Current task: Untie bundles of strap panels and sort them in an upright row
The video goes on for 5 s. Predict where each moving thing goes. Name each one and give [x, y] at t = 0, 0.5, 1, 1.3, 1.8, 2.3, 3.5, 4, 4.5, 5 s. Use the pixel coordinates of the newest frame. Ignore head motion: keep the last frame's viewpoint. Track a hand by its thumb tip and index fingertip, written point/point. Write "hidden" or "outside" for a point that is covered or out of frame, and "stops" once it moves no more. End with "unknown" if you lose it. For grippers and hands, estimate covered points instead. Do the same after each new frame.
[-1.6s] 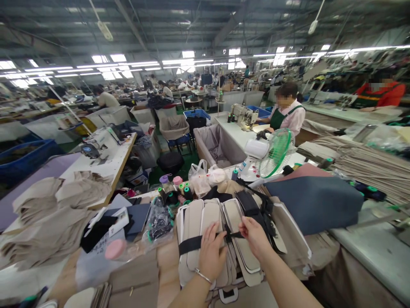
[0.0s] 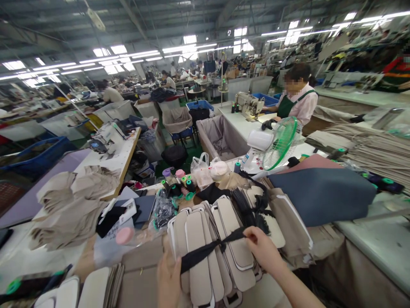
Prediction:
black-tied bundle of beige strap panels: [210, 250] [210, 255] [208, 252] [208, 253] [210, 253] [210, 254] [197, 251] [188, 253] [179, 252] [180, 248]
black fabric tie: [221, 244] [224, 248] [219, 247] [218, 245] [222, 246] [222, 248] [186, 265] stops
left hand: [178, 258]/[172, 247] [218, 247]/[222, 247] [215, 245]/[217, 248] [215, 242]/[217, 245] [218, 248]/[221, 250] [217, 252]/[221, 251] unknown
right hand: [247, 240]/[242, 235] [234, 252]/[228, 244] [227, 249]/[222, 245] [222, 245]/[222, 248] [234, 229]/[229, 234] [233, 244]/[229, 241] [185, 245]/[195, 216] [181, 238]/[194, 222] [175, 240]/[188, 222] [175, 243]/[191, 223]

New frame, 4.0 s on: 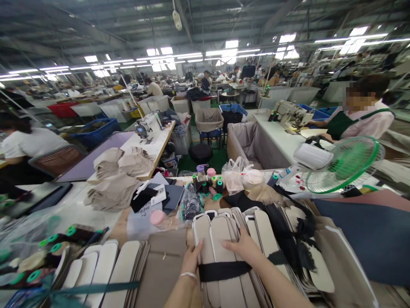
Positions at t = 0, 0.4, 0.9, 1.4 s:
black-tied bundle of beige strap panels: [231, 259] [226, 256] [226, 252] [229, 250]

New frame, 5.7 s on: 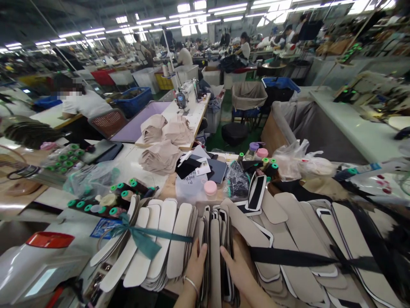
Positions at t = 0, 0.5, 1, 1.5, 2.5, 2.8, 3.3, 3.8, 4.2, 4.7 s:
stack of beige and black strap panels: [215, 252] [211, 256] [211, 254] [210, 251] [214, 250] [206, 243] [207, 247] stops
small bunch of beige strap panels: [247, 227] [247, 227] [247, 227] [247, 227] [247, 227] [247, 227] [237, 218] [236, 229] [245, 209] [277, 206]
left hand: [204, 245]/[198, 239] [202, 253]/[196, 242] [195, 245]/[194, 244] [199, 246]/[195, 237] [206, 248]/[184, 232] [210, 248]/[188, 233] [212, 254]/[190, 234] stops

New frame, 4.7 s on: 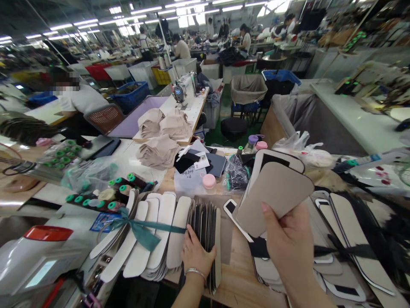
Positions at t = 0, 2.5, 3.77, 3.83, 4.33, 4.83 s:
small bunch of beige strap panels: [274, 192] [222, 244] hidden hidden hidden hidden
white-edged black strap panels: [255, 185] [255, 185] [250, 183] [254, 182] [227, 231] hidden
left hand: [210, 246]/[188, 227] [217, 241]/[197, 222] [214, 240]/[196, 221] [214, 240]/[195, 221] [217, 238]/[196, 222] [222, 245]/[201, 224]
right hand: [261, 209]/[268, 197] [230, 238]/[223, 230] [249, 180]/[253, 181] [251, 180]/[256, 181] [227, 236]/[229, 223] [248, 233]/[246, 215]

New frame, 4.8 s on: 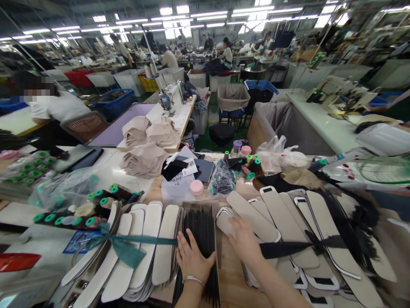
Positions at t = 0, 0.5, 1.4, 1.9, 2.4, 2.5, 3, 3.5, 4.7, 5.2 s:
small bunch of beige strap panels: [252, 217] [245, 222] [227, 243] [240, 194] [216, 243] [215, 243] hidden hidden hidden hidden
beige strap panel: hidden hidden hidden hidden [232, 226] [232, 226] [231, 228] [238, 202] [222, 244] hidden
right hand: [233, 235]/[232, 218] [244, 222]/[252, 211] [230, 234]/[235, 229] [242, 203]/[247, 190] [214, 237]/[215, 228] [215, 235]/[214, 232] [230, 223]/[234, 218] [237, 195]/[242, 193] [216, 245]/[222, 229] unknown

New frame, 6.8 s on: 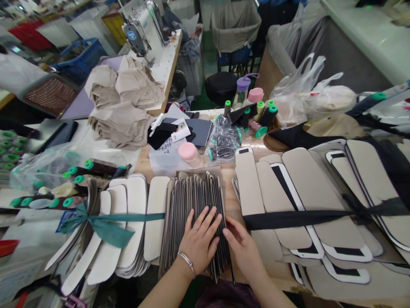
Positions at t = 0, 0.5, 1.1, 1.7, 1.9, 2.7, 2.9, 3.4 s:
right hand: [228, 230]/[226, 218] [232, 227]/[230, 216] [229, 228]/[228, 218] [235, 226]/[230, 216] [229, 227]/[228, 218] [236, 225]/[230, 220] [230, 226]/[230, 219] [225, 228]/[226, 223]

